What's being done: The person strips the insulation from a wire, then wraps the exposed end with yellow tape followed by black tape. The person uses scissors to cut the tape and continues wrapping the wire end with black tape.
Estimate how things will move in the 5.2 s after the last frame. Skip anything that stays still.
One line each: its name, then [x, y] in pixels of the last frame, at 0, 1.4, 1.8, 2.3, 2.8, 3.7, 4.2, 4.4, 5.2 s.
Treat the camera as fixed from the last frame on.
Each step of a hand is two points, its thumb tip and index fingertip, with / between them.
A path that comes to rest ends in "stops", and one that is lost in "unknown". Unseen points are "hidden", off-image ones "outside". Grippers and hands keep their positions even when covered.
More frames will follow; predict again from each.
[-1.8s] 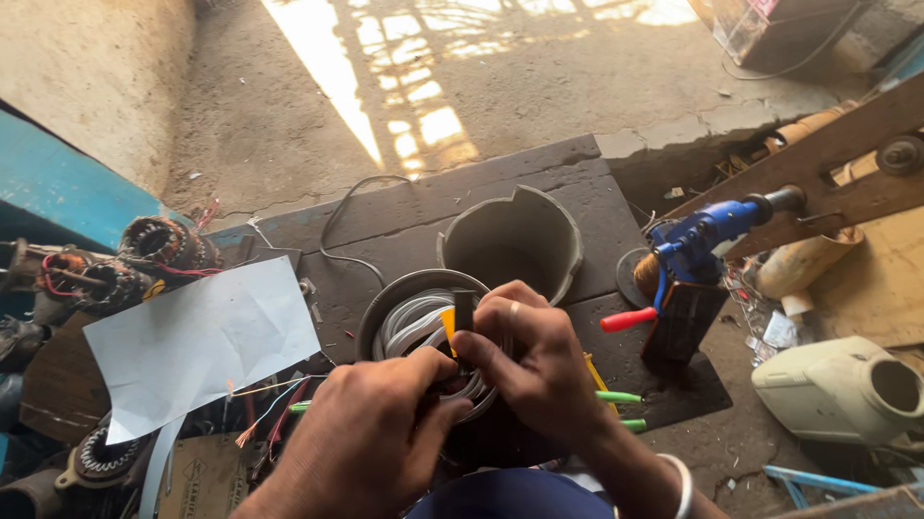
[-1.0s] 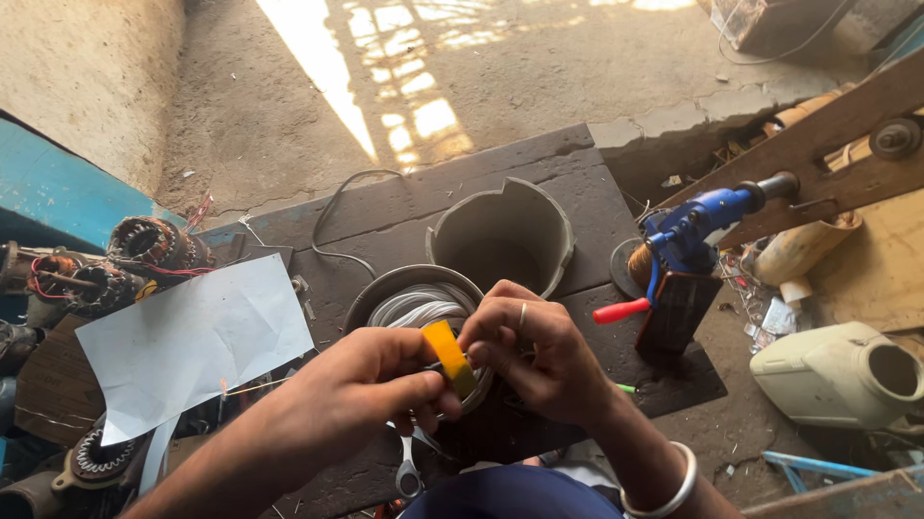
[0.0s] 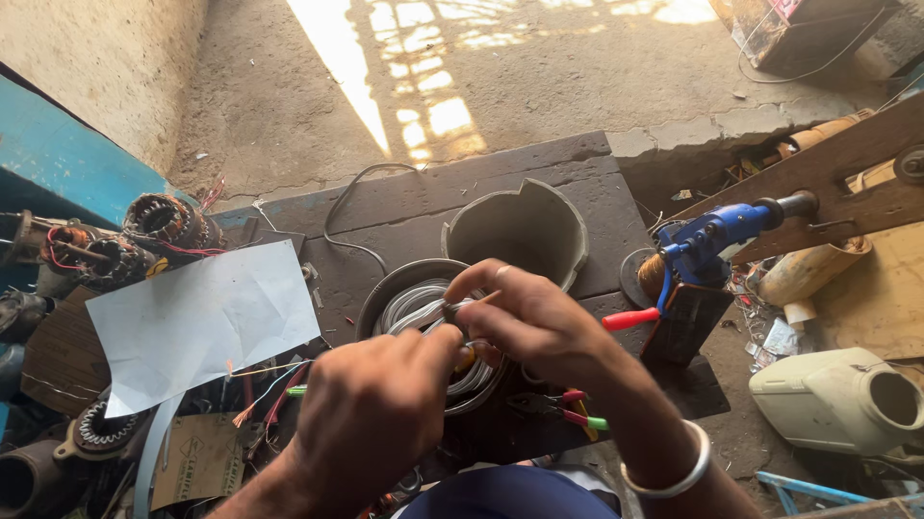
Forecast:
thin wire with spliced end: hidden [443, 370] [425, 379] [449, 361] [436, 378] [441, 367] [443, 361] [446, 368] [447, 381]
yellow tape strip: [471, 349] [421, 335] [471, 380] [437, 321] [440, 403] [494, 417] [392, 307] [419, 310] [396, 321]
black tape strip: [453, 311] [433, 318] [446, 377] [425, 318] [451, 377] [428, 333] [417, 309] [439, 313] [440, 356]
left hand: [452, 357]/[447, 346] [457, 341]/[451, 359] [420, 404]/[435, 341] [428, 299]/[423, 301] [426, 331]/[433, 299] [466, 391]/[472, 371] [439, 325]/[434, 330] [458, 342]/[457, 343] [424, 322]/[416, 329]
right hand: [464, 318]/[457, 315] [451, 367]/[458, 356] [487, 371]/[465, 378] [477, 358]/[468, 365] [470, 383]/[466, 368] [483, 350]/[478, 371] [462, 372]/[469, 356] [453, 378]/[459, 358] [478, 366]/[466, 371]

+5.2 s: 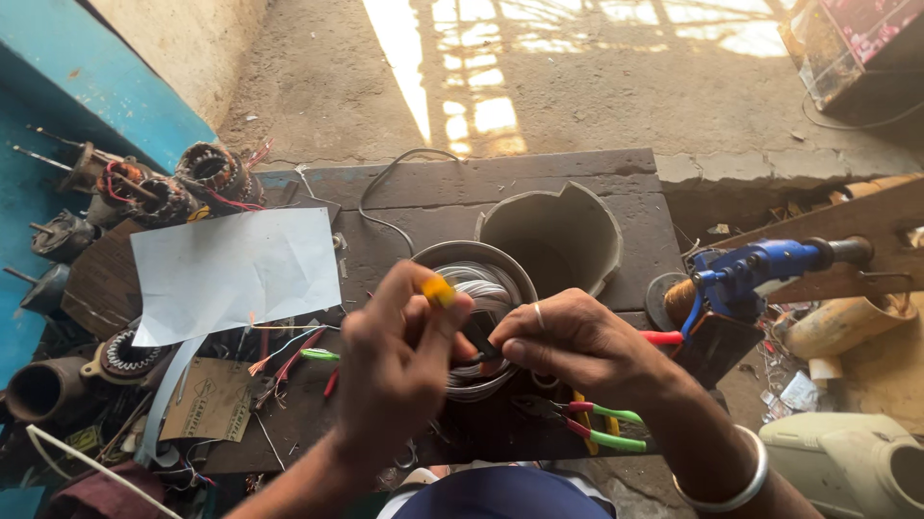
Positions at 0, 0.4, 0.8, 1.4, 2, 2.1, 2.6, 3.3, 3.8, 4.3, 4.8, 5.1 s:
thin wire with spliced end: [476, 360] [470, 352] [466, 354] [473, 353] [482, 357] [458, 356] [472, 357] [455, 356] [464, 360] [449, 362] [470, 368] [461, 359]
yellow tape strip: [437, 291] [480, 294] [507, 401] [461, 275] [520, 409] [486, 407] [431, 284] [498, 397] [456, 280] [474, 388] [428, 290] [481, 276]
black tape strip: [475, 334] [486, 305] [490, 361] [462, 298] [495, 359] [480, 363] [448, 298] [480, 358] [463, 299] [462, 365] [463, 343] [475, 297]
left hand: [465, 298]/[455, 303] [487, 325]/[478, 323] [460, 367]/[472, 320] [476, 300]/[467, 303] [460, 358]/[477, 297] [447, 374]/[467, 319] [468, 301]/[459, 310] [451, 378]/[459, 335] [475, 307]/[475, 310] [459, 300]/[465, 299] [455, 309]/[449, 313] [485, 316]/[472, 329]
right hand: [509, 352]/[495, 356] [491, 356]/[490, 338] [508, 353]/[489, 361] [503, 353]/[499, 345] [496, 373]/[484, 363] [501, 359]/[481, 361] [504, 352]/[498, 353] [505, 341]/[491, 344] [489, 373]/[490, 352] [475, 373]/[476, 354] [494, 353]/[484, 355] [478, 363]/[479, 339]

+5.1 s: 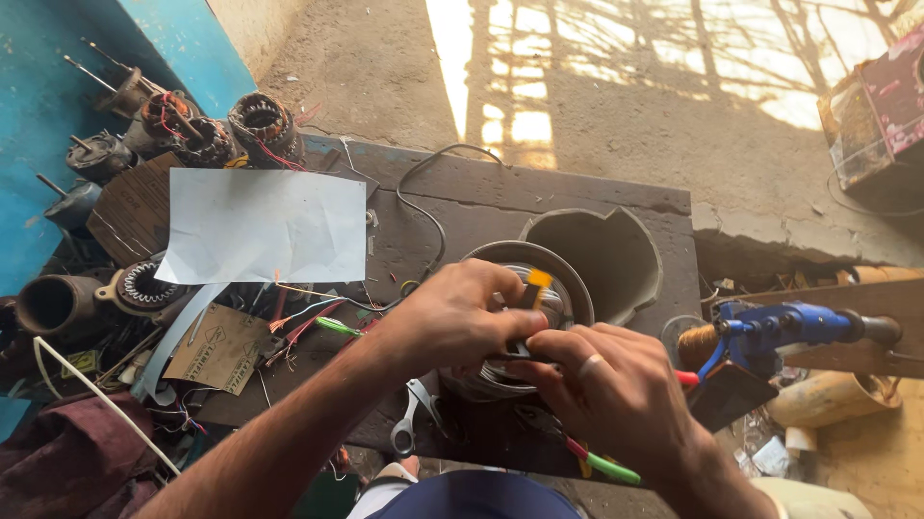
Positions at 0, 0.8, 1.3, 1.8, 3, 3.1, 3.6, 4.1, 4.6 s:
yellow tape strip: [539, 280] [483, 280] [557, 286] [568, 373] [462, 283] [475, 259] [520, 376] [498, 364] [522, 270]
black tape strip: [528, 300] [509, 337] [537, 297] hidden [504, 328] [496, 305] [517, 356] hidden hidden
left hand: [537, 321]/[517, 331] [497, 300]/[494, 298] [539, 317]/[525, 315] [538, 362]/[531, 350] [509, 291]/[500, 298] [515, 284]/[509, 299] [522, 293]/[519, 272] [523, 337]/[511, 321] [539, 311]/[519, 325]
right hand: [529, 365]/[539, 341] [539, 359]/[529, 359] [520, 354]/[526, 338] [555, 341]/[548, 355] [547, 338]/[540, 341] [542, 350]/[533, 334] [534, 367]/[532, 348] [559, 325]/[544, 349] [519, 354]/[514, 320]

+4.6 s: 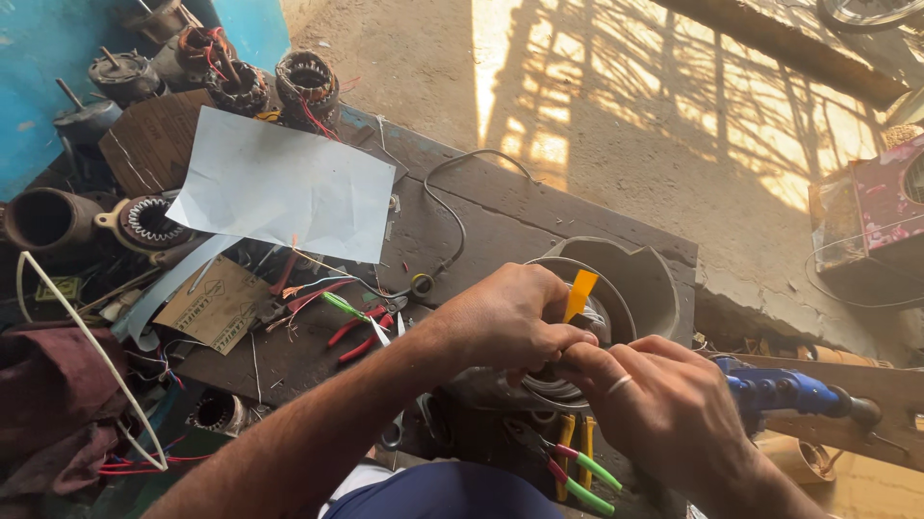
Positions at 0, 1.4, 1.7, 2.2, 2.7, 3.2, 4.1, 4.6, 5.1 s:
thin wire with spliced end: [556, 365] [556, 357] [555, 357] [561, 364] [550, 357] [545, 356] [536, 354] [537, 350] [559, 363]
yellow tape strip: [579, 294] [543, 390] [520, 358] [575, 290] [568, 421] [548, 385] [535, 391] [513, 264] [545, 362]
black tape strip: hidden [557, 367] [547, 364] [561, 367] [571, 369] [562, 368] [545, 366] [537, 321] [559, 352]
left hand: [592, 339]/[561, 347] [554, 350]/[567, 313] [558, 339]/[552, 337] [582, 337]/[563, 338] [517, 370]/[529, 322] [561, 344]/[555, 327] [526, 367]/[537, 319] [550, 299]/[539, 306] [563, 315]/[555, 303]
right hand: [566, 377]/[571, 343] [586, 367]/[568, 365] [593, 358]/[580, 369] [566, 377]/[564, 345] [580, 348]/[573, 368] [587, 342]/[574, 350] [573, 345]/[573, 348] [558, 363]/[563, 359] [554, 389]/[548, 363]

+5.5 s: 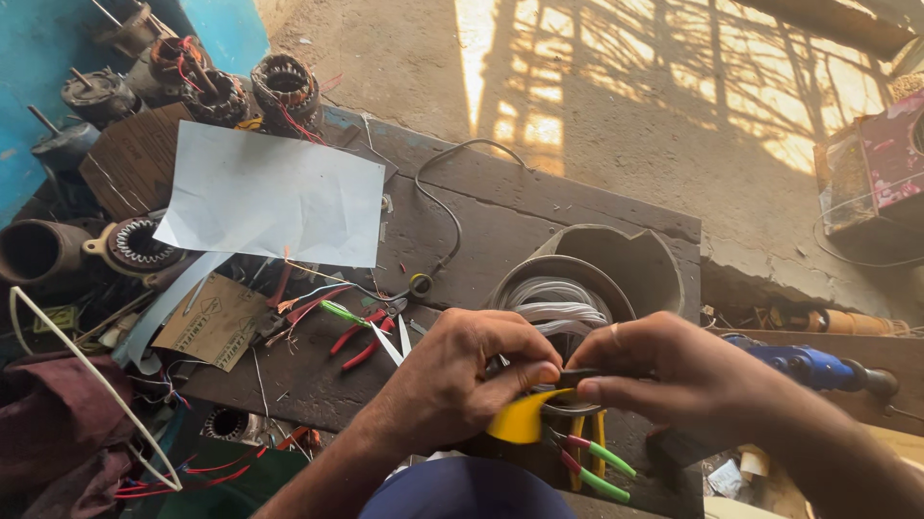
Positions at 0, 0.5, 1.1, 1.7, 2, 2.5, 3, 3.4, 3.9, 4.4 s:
thin wire with spliced end: [572, 375] [556, 365] [572, 361] [593, 365] [597, 366] [601, 375] [591, 386] [568, 382] [583, 370] [539, 382]
yellow tape strip: [523, 417] [540, 421] [551, 315] [574, 410] [554, 400] [621, 512] hidden hidden hidden hidden
black tape strip: [572, 379] [572, 371] [572, 361] [587, 365] [589, 364] [566, 382] [599, 391] [565, 381] [574, 363] [571, 361]
left hand: [546, 372]/[554, 368] [529, 360]/[540, 368] [564, 372]/[556, 351] [551, 366]/[550, 368] [553, 366]/[552, 368] [550, 371]/[554, 383] [552, 357]/[544, 368] [526, 395]/[528, 390] [536, 406]/[544, 376] [545, 388]/[548, 368]
right hand: [581, 394]/[565, 372] [556, 390]/[551, 380] [564, 336]/[570, 348] [617, 401]/[660, 377] [557, 458]/[593, 457] [658, 439]/[672, 420] [579, 418]/[587, 403] [878, 429]/[827, 431] [657, 435]/[634, 416] [559, 391]/[556, 376]

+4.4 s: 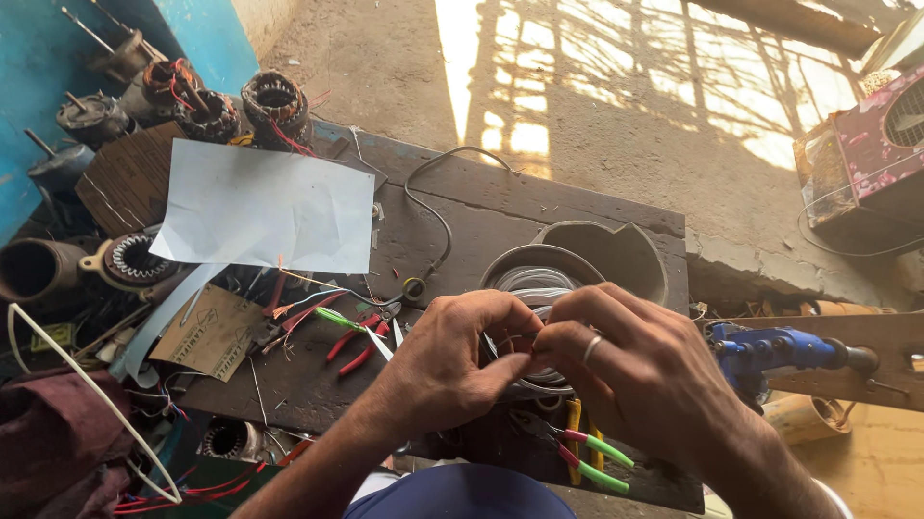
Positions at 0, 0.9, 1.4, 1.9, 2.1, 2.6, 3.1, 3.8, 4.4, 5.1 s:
thin wire with spliced end: [528, 355] [557, 350] [565, 343] [570, 343] [568, 349] [567, 349] [558, 355] [581, 358] [571, 373] [592, 368]
black tape strip: [559, 335] [556, 331] [565, 345] [571, 343] [553, 362] [565, 349] [561, 356] [572, 345] [576, 365] [601, 358]
left hand: [534, 361]/[537, 343] [548, 360]/[536, 351] [553, 348]/[546, 338] [538, 342]/[545, 353] [535, 343]/[536, 346] [548, 349]/[552, 330] [547, 350]/[556, 375] [557, 370]/[555, 353] [544, 370]/[547, 379] [572, 379]/[570, 361]
right hand: [547, 361]/[543, 345] [555, 310]/[559, 303] [555, 323]/[557, 340] [545, 353]/[566, 330] [559, 362]/[584, 343] [554, 323]/[558, 333] [556, 377]/[566, 368] [571, 329]/[565, 330] [575, 341]/[599, 339] [610, 359]/[601, 345]

